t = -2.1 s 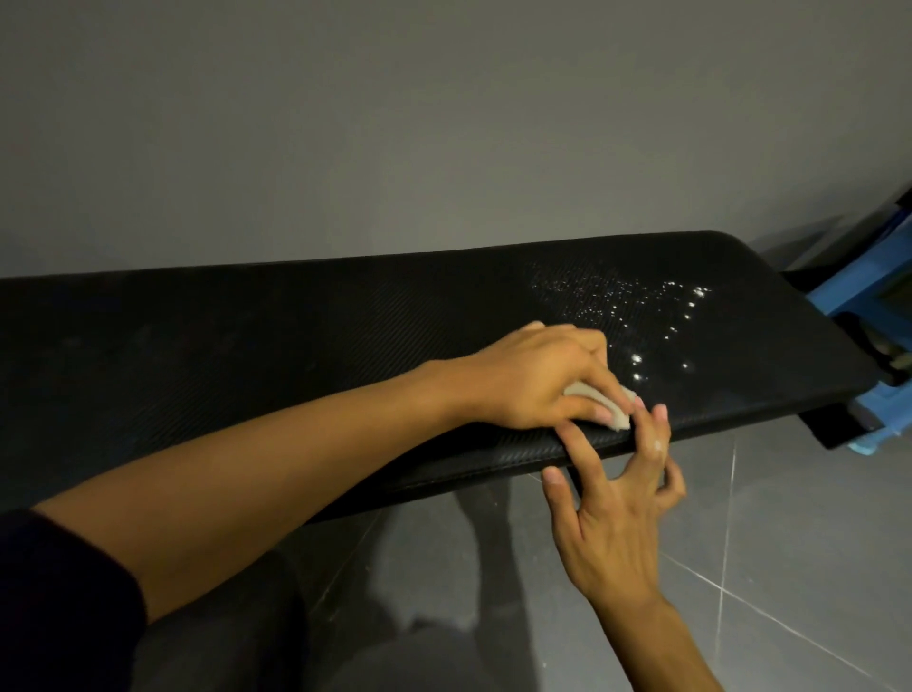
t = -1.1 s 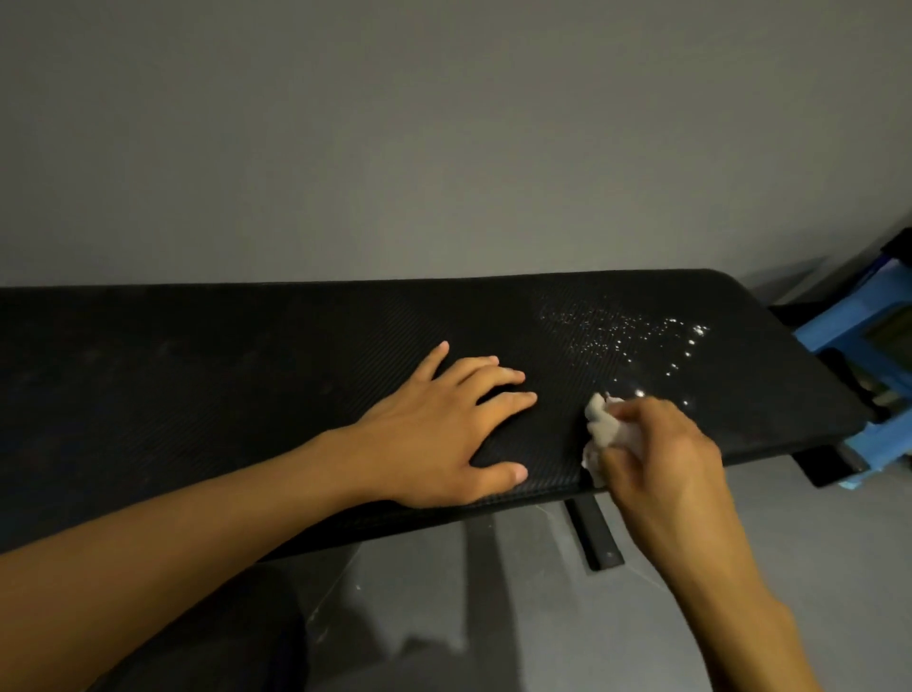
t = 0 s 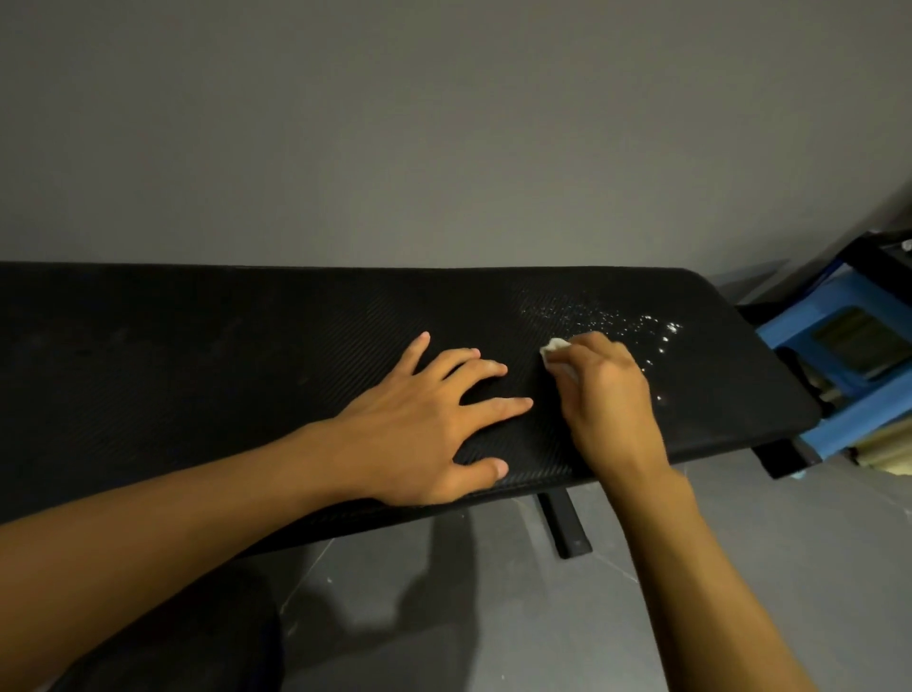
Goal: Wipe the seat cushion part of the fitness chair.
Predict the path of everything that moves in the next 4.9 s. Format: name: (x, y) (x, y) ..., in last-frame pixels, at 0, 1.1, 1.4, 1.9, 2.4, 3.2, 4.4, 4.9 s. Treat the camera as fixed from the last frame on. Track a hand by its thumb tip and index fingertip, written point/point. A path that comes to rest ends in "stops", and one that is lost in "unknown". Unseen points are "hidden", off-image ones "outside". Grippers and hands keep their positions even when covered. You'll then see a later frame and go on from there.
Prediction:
crumpled white wipe: (557, 351) (530, 326) (518, 291) (505, 276) (588, 354) (617, 397) (625, 388) (612, 348)
left hand: (505, 461)/(530, 390) (512, 444)/(533, 378) (513, 443)/(534, 376) (515, 442)/(533, 377) (563, 461)/(582, 404) (554, 446)/(573, 392) (589, 431)/(606, 389) (588, 430)/(605, 389)
right hand: (558, 368)/(548, 354) (529, 336)/(516, 324) (520, 307)/(511, 305) (509, 290)/(500, 286) (584, 371)/(574, 366) (612, 422)/(597, 393) (620, 410)/(605, 391) (601, 367)/(597, 360)

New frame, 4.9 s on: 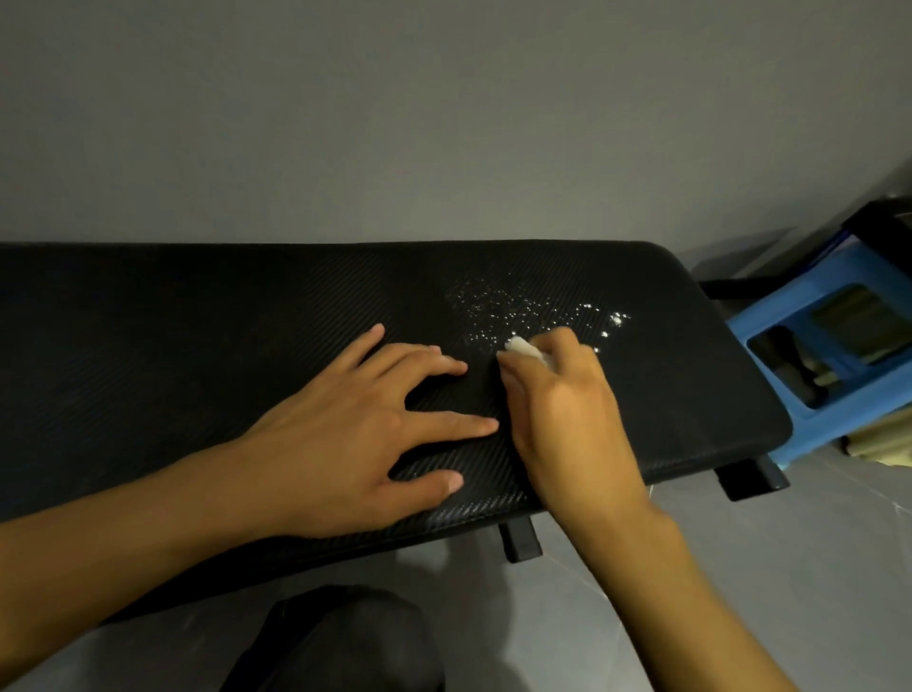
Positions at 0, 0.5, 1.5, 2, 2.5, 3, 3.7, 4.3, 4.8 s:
crumpled white wipe: (526, 351) (488, 319) (462, 311) (464, 317) (481, 303) (485, 327) (528, 414) (586, 453) (587, 391)
left hand: (462, 471)/(500, 410) (450, 461)/(481, 399) (446, 458)/(470, 407) (446, 452)/(472, 400) (448, 454)/(469, 407) (444, 456)/(469, 405) (443, 457)/(465, 409) stops
right hand: (509, 376)/(508, 365) (478, 344)/(469, 324) (455, 334)/(444, 321) (451, 342)/(429, 323) (472, 322)/(463, 322) (469, 355)/(464, 329) (517, 441)/(503, 419) (570, 491)/(556, 445) (576, 425)/(564, 405)

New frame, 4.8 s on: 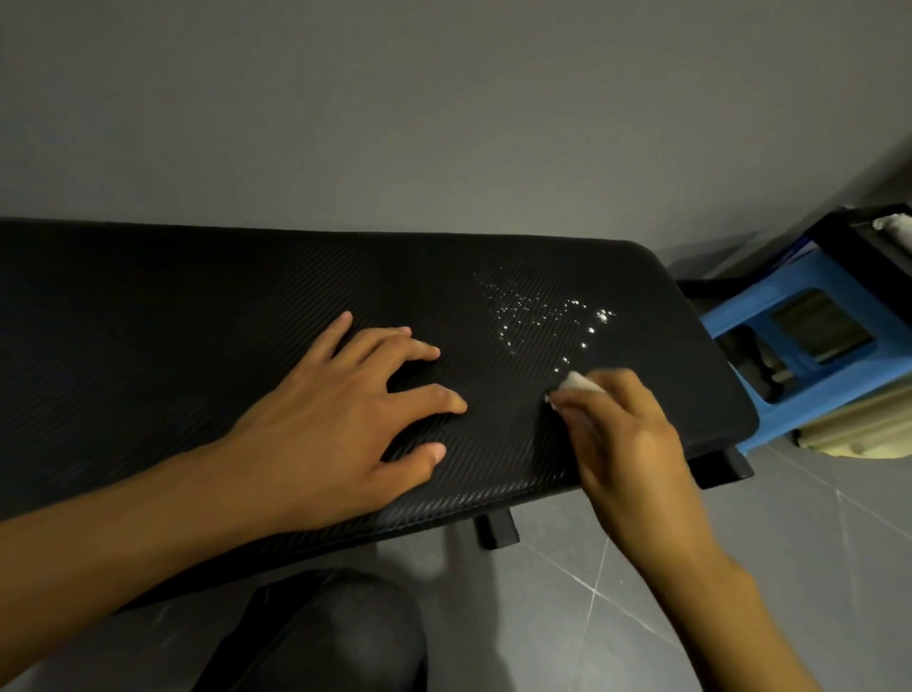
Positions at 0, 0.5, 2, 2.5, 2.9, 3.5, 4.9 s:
crumpled white wipe: (577, 385) (521, 318) (483, 276) (512, 314) (518, 313) (528, 316) (591, 350)
right hand: (566, 418)/(554, 398) (505, 344)/(499, 324) (469, 301)/(468, 301) (492, 339)/(490, 321) (497, 342)/(493, 324) (510, 344)/(508, 327) (569, 377)/(561, 352)

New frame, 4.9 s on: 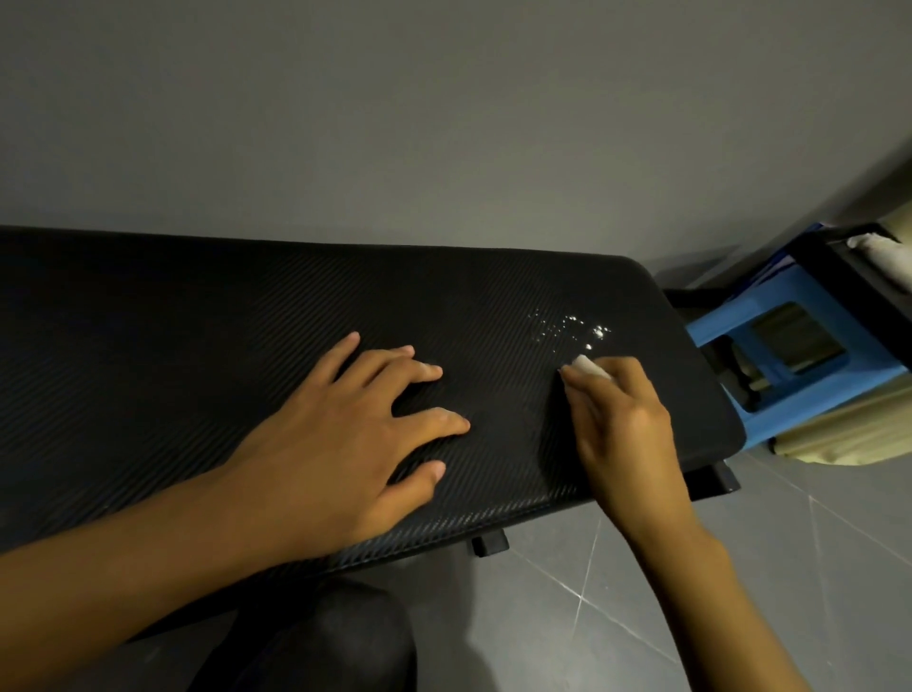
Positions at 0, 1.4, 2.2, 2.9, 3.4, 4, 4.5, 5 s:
crumpled white wipe: (590, 370) (533, 286) (558, 331) (547, 323) (544, 308) (548, 351) (523, 299) (515, 290)
left hand: (433, 469)/(449, 425) (435, 462)/(453, 417) (561, 365)/(587, 305) (544, 350)/(559, 333) (533, 328)/(537, 319) (526, 352)/(559, 341) (509, 298)/(531, 294) (523, 298)/(517, 294)
right hand: (569, 396)/(560, 370) (515, 315)/(512, 289) (596, 443)/(586, 397) (590, 444)/(587, 399) (591, 444)/(587, 399) (590, 441)/(587, 397) stops

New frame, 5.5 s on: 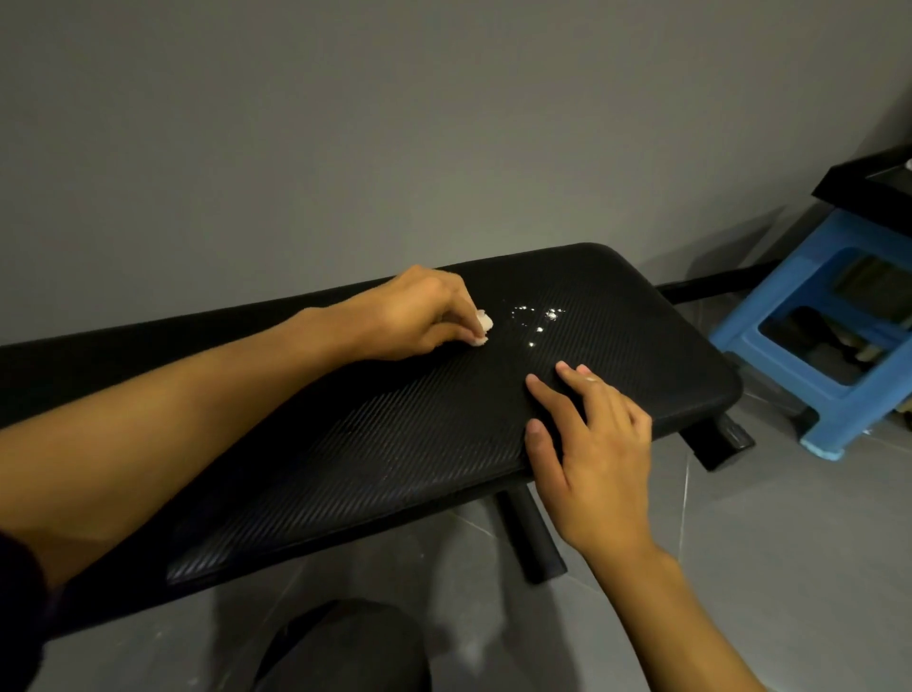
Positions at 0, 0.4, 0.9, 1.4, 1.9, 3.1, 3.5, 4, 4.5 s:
crumpled white wipe: (480, 325) (517, 331) (511, 319) (509, 303) (529, 327) (527, 328) (536, 321) (547, 335) (528, 320)
left hand: (469, 335)/(484, 333) (507, 342)/(521, 335) (503, 329)/(517, 321) (505, 309)/(518, 300) (522, 338)/(537, 329) (520, 337)/(535, 326) (524, 333)/(541, 323) (536, 342)/(557, 334) (517, 328)/(540, 320)
right hand: (539, 415)/(539, 379) (540, 416)/(540, 379) (539, 416)/(537, 379) (536, 416)/(537, 377) (536, 419)/(536, 382) (550, 431)/(546, 391) stops

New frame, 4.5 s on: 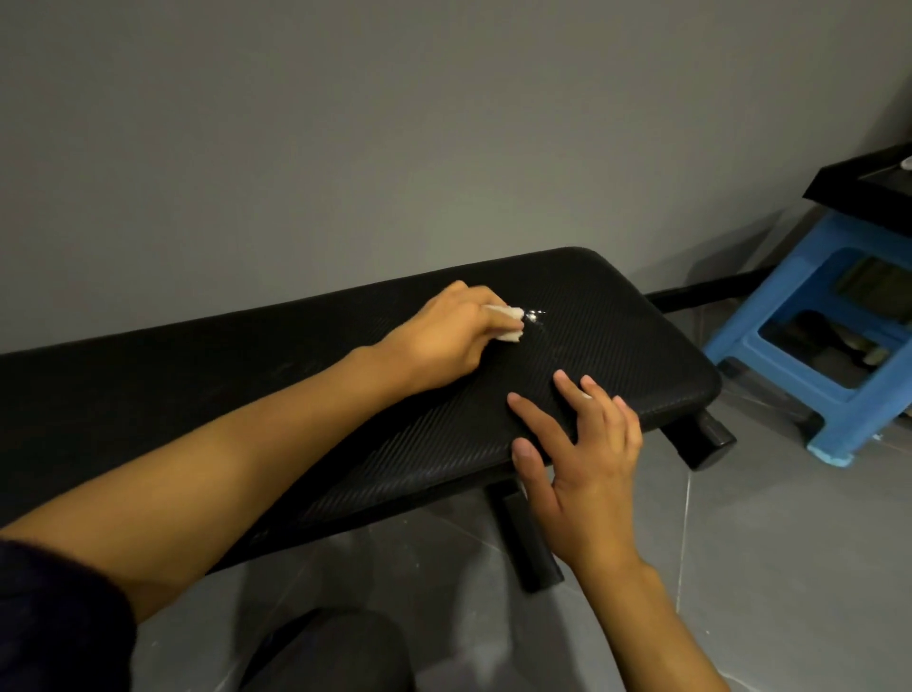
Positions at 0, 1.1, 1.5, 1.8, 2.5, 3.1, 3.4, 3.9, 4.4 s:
crumpled white wipe: (507, 322) (502, 320) (479, 282) (517, 302) (566, 352) (528, 298) (546, 330) (570, 328) (509, 276)
left hand: (497, 330)/(520, 322) (490, 333)/(514, 319) (471, 293)/(488, 282) (501, 308)/(521, 296) (540, 354)/(576, 347) (510, 306)/(538, 297) (517, 339)/(549, 340) (552, 337)/(584, 336) (498, 284)/(516, 274)
right hand: (526, 425)/(522, 391) (529, 452)/(526, 405) (531, 452)/(528, 404) (532, 451)/(530, 403) (531, 450)/(530, 404) (533, 449)/(530, 403) (531, 449)/(530, 403) stops

